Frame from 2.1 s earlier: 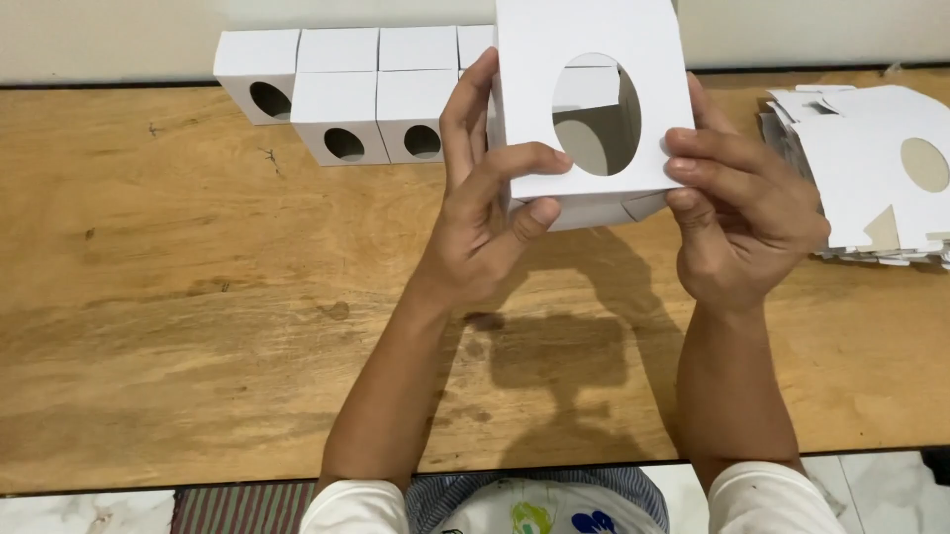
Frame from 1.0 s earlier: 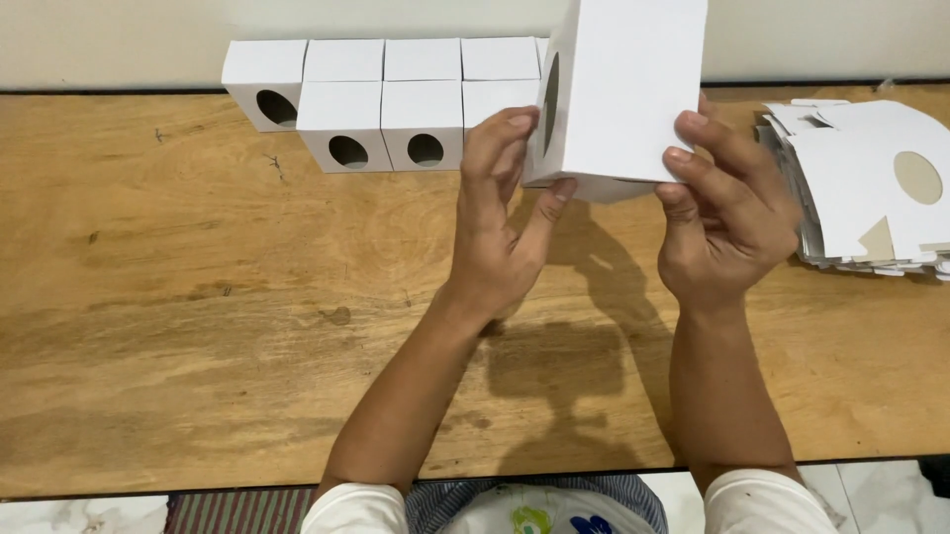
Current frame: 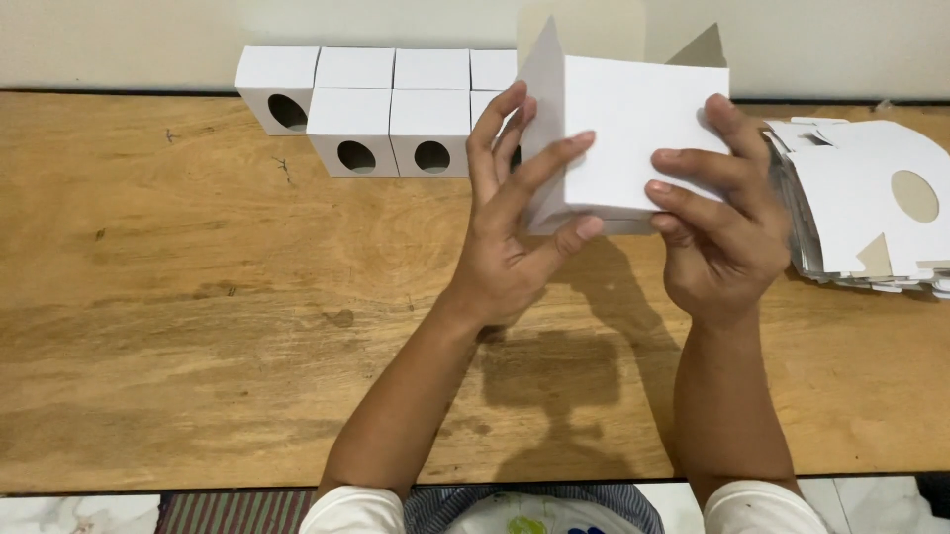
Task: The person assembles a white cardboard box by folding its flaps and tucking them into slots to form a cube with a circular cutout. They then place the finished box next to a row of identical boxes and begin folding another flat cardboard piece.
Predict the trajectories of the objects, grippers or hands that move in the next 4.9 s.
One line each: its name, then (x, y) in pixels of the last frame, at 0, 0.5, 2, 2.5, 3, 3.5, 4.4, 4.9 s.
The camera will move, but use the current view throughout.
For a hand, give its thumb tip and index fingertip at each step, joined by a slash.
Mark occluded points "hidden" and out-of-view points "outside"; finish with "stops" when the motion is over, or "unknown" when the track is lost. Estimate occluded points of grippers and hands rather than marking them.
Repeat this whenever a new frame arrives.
white cardboard box with oval cutout: (626, 131) (609, 121) (618, 173) (591, 154) (598, 163) (585, 170) (662, 142) (662, 149)
left hand: (600, 221)/(583, 148) (580, 213)/(574, 198) (597, 274)/(581, 140) (579, 258)/(549, 144) (603, 312)/(555, 172) (573, 213)/(552, 166) (616, 234)/(618, 203) (612, 233)/(606, 192)
right hand: (660, 216)/(652, 187) (693, 192)/(701, 186) (646, 265)/(641, 208) (670, 223)/(669, 204) (660, 241)/(693, 163) (603, 278)/(679, 136) (764, 192)/(812, 151) (754, 200)/(816, 148)

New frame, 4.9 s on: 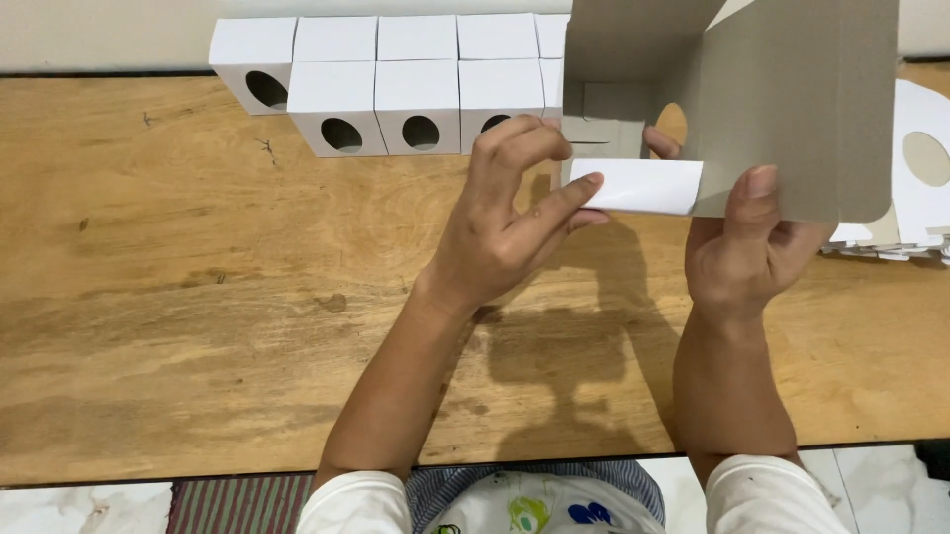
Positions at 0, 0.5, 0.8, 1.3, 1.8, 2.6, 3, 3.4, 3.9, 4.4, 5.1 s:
white cardboard box with oval cutout: (661, 116) (605, 120) (581, 122) (572, 135) (568, 135) (563, 155) (567, 127) (570, 131) (563, 136) (557, 154) (563, 159)
left hand: (607, 209)/(599, 164) (580, 192)/(553, 181) (569, 185)/(538, 198) (564, 180)/(550, 191) (570, 183)/(551, 189) (561, 222)/(489, 69) (573, 233)/(497, 80) (576, 234)/(498, 84) (573, 231)/(494, 81) (569, 232)/(481, 72) (577, 234)/(495, 77)
right hand: (759, 169)/(829, 109) (650, 160)/(626, 161) (614, 172)/(618, 166) (616, 153)/(616, 168) (614, 152)/(609, 159) (671, 142)/(638, 152) (667, 153)/(626, 170) (642, 154)/(619, 181) (630, 159)/(618, 172) (623, 187)/(617, 187) (622, 200)/(611, 199)

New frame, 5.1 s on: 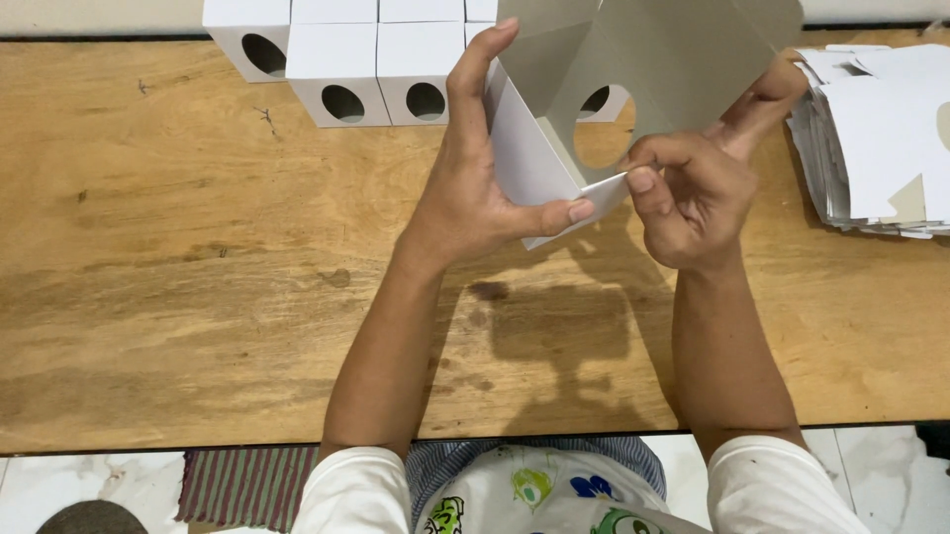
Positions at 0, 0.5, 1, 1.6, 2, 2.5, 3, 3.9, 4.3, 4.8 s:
white cardboard box with oval cutout: (579, 122) (584, 126) (587, 108) (581, 103) (578, 95) (591, 111) (593, 111) (578, 84) (595, 86) (633, 175)
left hand: (592, 202)/(507, 27) (598, 212)/(514, 34) (604, 208)/(527, 44) (605, 201)/(526, 42) (606, 188)/(509, 26) (593, 221)/(553, 63) (600, 220)/(542, 59) (587, 198)/(467, 30) (605, 209)/(500, 53) (507, 222)/(535, 117)
right hand: (640, 167)/(628, 167) (638, 176)/(627, 171) (625, 175)/(614, 177) (604, 171)/(599, 176) (622, 169)/(605, 154) (609, 188)/(577, 167) (614, 192)/(616, 126) (630, 183)/(676, 81) (643, 185)/(670, 75) (762, 143)/(738, 83)

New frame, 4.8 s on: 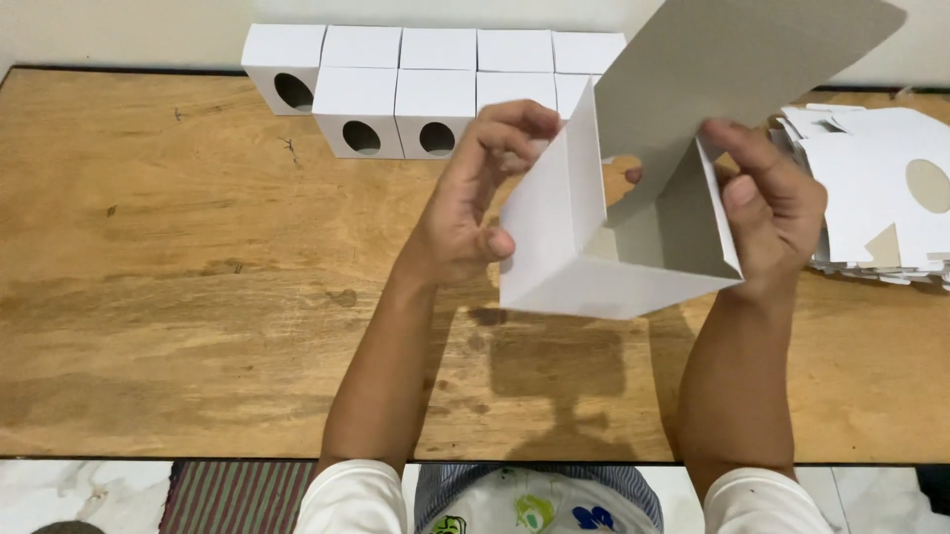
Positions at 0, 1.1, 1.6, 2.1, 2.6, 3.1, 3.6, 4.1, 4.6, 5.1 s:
white cardboard box with oval cutout: (623, 208) (605, 141) (597, 139) (582, 129) (557, 117) (574, 124) (565, 117) (564, 119) (567, 119) (575, 123)
left hand: (511, 242)/(539, 155) (615, 222)/(575, 109) (567, 177)/(553, 98) (553, 180)/(533, 103) (555, 174)/(526, 103) (544, 161)/(523, 122) (548, 171)/(514, 119) (559, 179)/(520, 123) stops
right hand: (738, 185)/(718, 133) (619, 243)/(628, 190) (610, 202)/(614, 168) (637, 183)/(611, 151) (575, 185)/(592, 155) (588, 180)/(592, 172) (607, 169)/(613, 181) (593, 186)/(611, 172) (639, 166)/(636, 160) (648, 174)/(686, 199)

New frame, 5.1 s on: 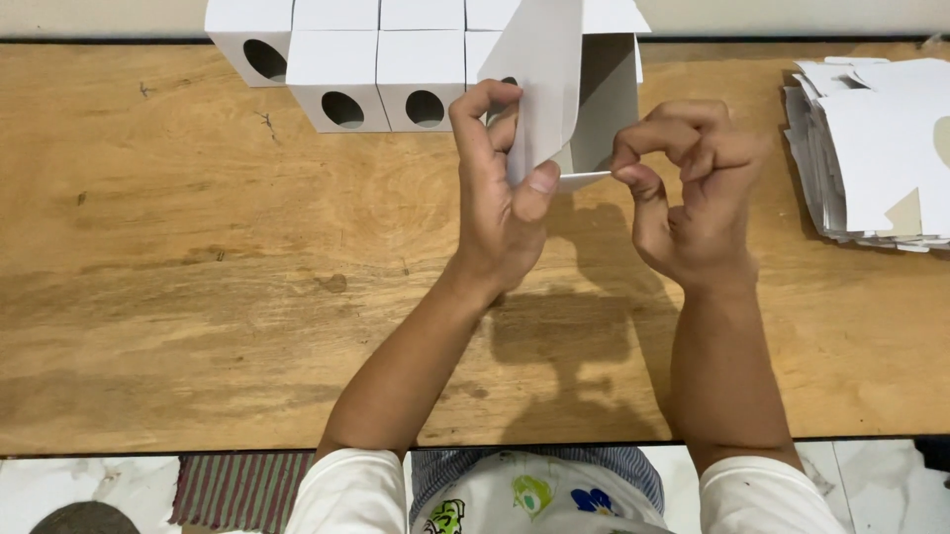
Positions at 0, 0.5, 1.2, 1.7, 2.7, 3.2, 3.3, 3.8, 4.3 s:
white cardboard box with oval cutout: (568, 96) (570, 96) (578, 106) (575, 99) (597, 111) (590, 103) (591, 98) (604, 105) (603, 101)
left hand: (552, 164)/(514, 96) (545, 162)/(512, 102) (565, 180)/(529, 101) (561, 182)/(525, 100) (591, 205)/(563, 119) (594, 199)/(559, 112) (593, 200)/(558, 108) (602, 209)/(567, 116) (603, 207)/(565, 113)
right hand: (651, 153)/(695, 182) (608, 166)/(699, 172) (594, 183)/(693, 177) (584, 189)/(674, 168) (590, 204)/(676, 188) (585, 204)/(669, 144) (586, 207)/(667, 146) (592, 203)/(654, 146) (593, 204)/(620, 185)

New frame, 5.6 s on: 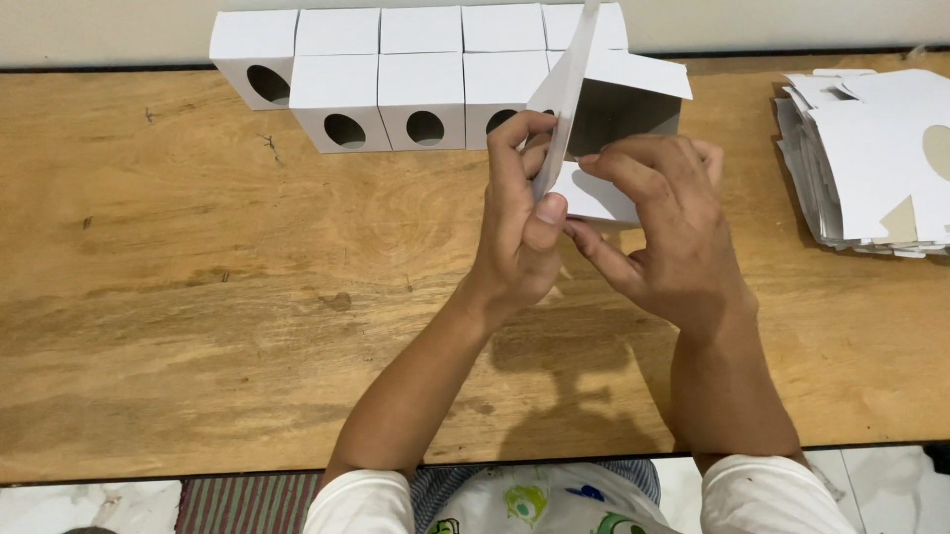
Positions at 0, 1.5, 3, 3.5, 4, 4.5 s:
white cardboard box with oval cutout: (609, 136) (592, 223) (553, 286) (551, 283) stops
left hand: (559, 196)/(555, 127) (520, 139)/(550, 195) (531, 333)/(544, 281) (534, 332)/(533, 269) (536, 331)/(522, 266) (533, 331)/(514, 266)
right hand: (563, 219)/(590, 164) (651, 326)/(622, 216) (563, 332)/(557, 271) stops

